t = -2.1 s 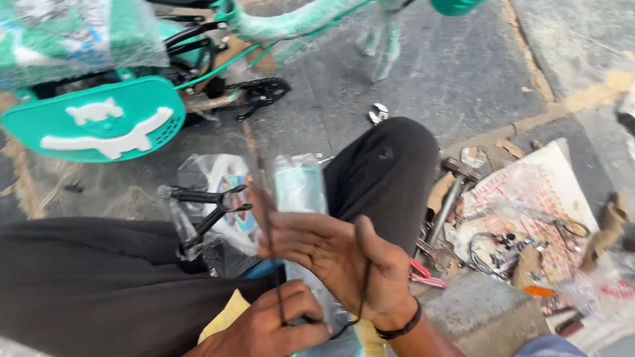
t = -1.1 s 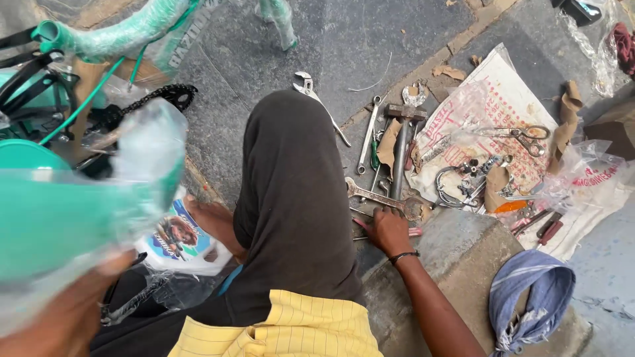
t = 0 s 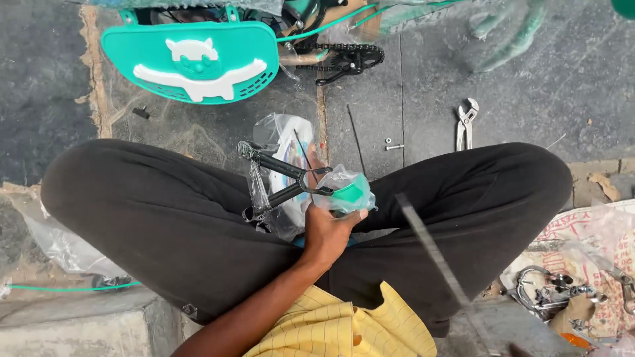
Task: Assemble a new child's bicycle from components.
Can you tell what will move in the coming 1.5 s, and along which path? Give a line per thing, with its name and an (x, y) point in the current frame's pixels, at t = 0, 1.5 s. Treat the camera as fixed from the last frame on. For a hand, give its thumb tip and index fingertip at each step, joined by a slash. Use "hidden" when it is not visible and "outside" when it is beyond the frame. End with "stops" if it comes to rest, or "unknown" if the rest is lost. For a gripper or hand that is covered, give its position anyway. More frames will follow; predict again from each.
teal mudguard with wire stays in plastic wrap: (345, 191) (333, 196)
long screwdriver with pink handle: (442, 266) (391, 304)
left hand: (365, 213)/(356, 200) (347, 214)/(340, 200)
right hand: (490, 344)/(493, 333) outside

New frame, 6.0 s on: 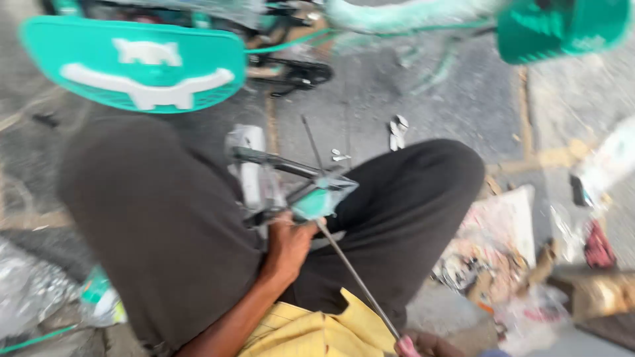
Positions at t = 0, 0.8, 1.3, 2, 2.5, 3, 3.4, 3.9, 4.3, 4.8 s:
teal mudguard with wire stays in plastic wrap: (317, 201) (390, 200) (439, 164) (436, 117) (453, 143) stops
long screwdriver with pink handle: (369, 296) hidden hidden hidden hidden hidden (442, 233) (442, 233) (442, 233) hidden
white backrest with black metal bracket: (256, 174) (256, 174) (256, 174) (261, 173) (240, 171) (250, 172) (240, 180) (198, 192) (240, 187) (249, 186)
combination pliers with pink handles: hidden hidden hidden hidden hidden hidden (400, 251) (392, 229) (383, 232) (384, 217)
left hand: (321, 220)/(319, 214) (415, 253)/(406, 242) (447, 202)/(445, 169) (296, 150)/(279, 105) (292, 176)/(276, 121) (263, 173)/(284, 126) (230, 204)/(245, 167) (156, 219)/(158, 178) (240, 204)/(237, 170) (269, 216)/(287, 170)
right hand: (409, 340)/(411, 338) (446, 232)/(461, 233) (404, 198)/(450, 161) (445, 133)/(445, 101) (456, 142)/(463, 104) (387, 217)/(399, 198) (508, 266)/(521, 265) (366, 229)/(370, 228) (356, 235)/(372, 236) (368, 236)/(370, 222)

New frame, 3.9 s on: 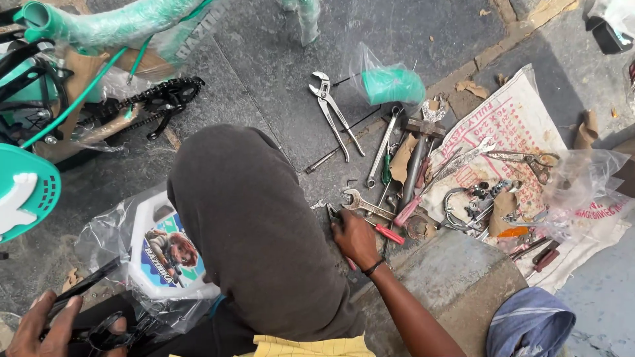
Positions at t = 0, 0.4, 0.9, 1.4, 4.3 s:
white backrest with black metal bracket: (159, 266) (153, 269) (133, 283) (136, 268) (182, 189)
combination pliers with pink handles: (339, 228) (335, 232) (271, 258) (81, 338) hidden
left hand: (98, 334)/(75, 302) (108, 324)/(65, 307) (111, 343)/(68, 311) (117, 328)/(79, 303) (173, 335)/(165, 324)
right hand: (334, 223)/(342, 218) (330, 231)/(349, 223) (326, 239)/(322, 223) (250, 246)/(221, 228) (188, 185)/(159, 162)

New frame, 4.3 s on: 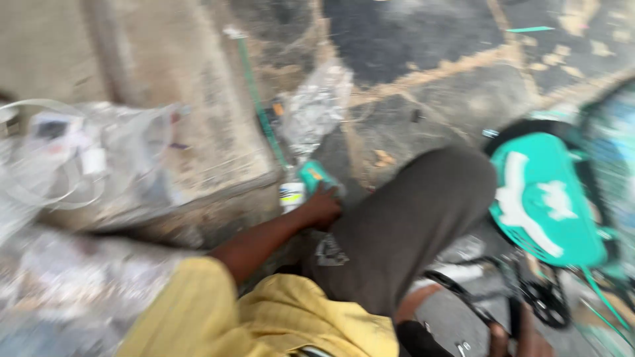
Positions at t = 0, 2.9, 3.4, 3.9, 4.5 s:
white backrest with black metal bracket: (466, 283) hidden (466, 186) (356, 105) (479, 189)
bubble-wrapped saddle with seat post: hidden outside (616, 274) outside outside
right hand: (498, 323)/(524, 308) outside unknown

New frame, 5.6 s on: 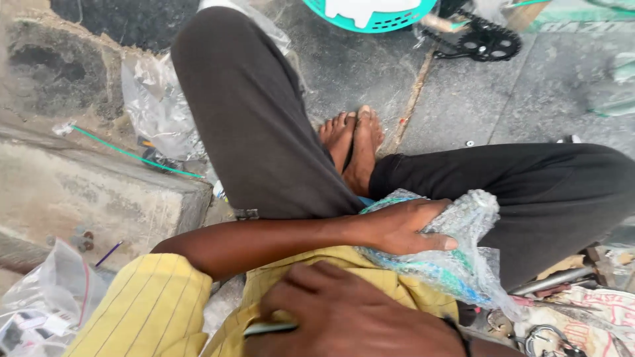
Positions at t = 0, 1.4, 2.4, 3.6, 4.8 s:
bubble-wrapped saddle with seat post: (442, 243) (412, 230) (419, 230) (458, 247) (447, 233)
white keypad mobile phone: (270, 327) (462, 243) (472, 240) outside outside
left hand: (453, 247)/(449, 222) (466, 214)/(468, 203) (466, 213)/(467, 201) (465, 248)/(452, 223) (453, 251)/(457, 217)
right hand: outside/(264, 342) (453, 264)/(466, 226) (485, 273)/(478, 225) outside (486, 258)/(516, 240)

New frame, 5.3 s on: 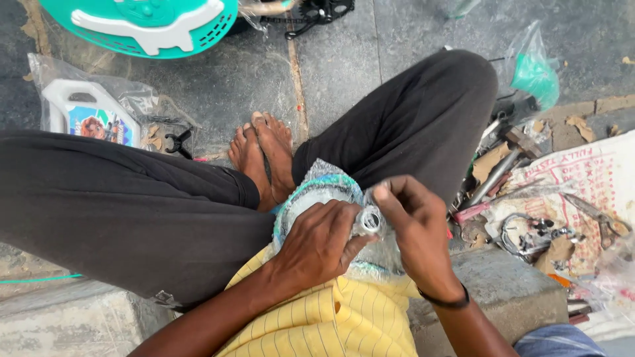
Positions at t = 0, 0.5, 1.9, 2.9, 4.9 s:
left hand: (374, 239)/(358, 209) (357, 241)/(346, 213) (347, 246)/(353, 218) (337, 240)/(346, 220) unknown
right hand: (394, 185)/(385, 188) (370, 228)/(372, 225) (368, 233)/(377, 183) (370, 256)/(366, 244) (374, 186)/(383, 172)

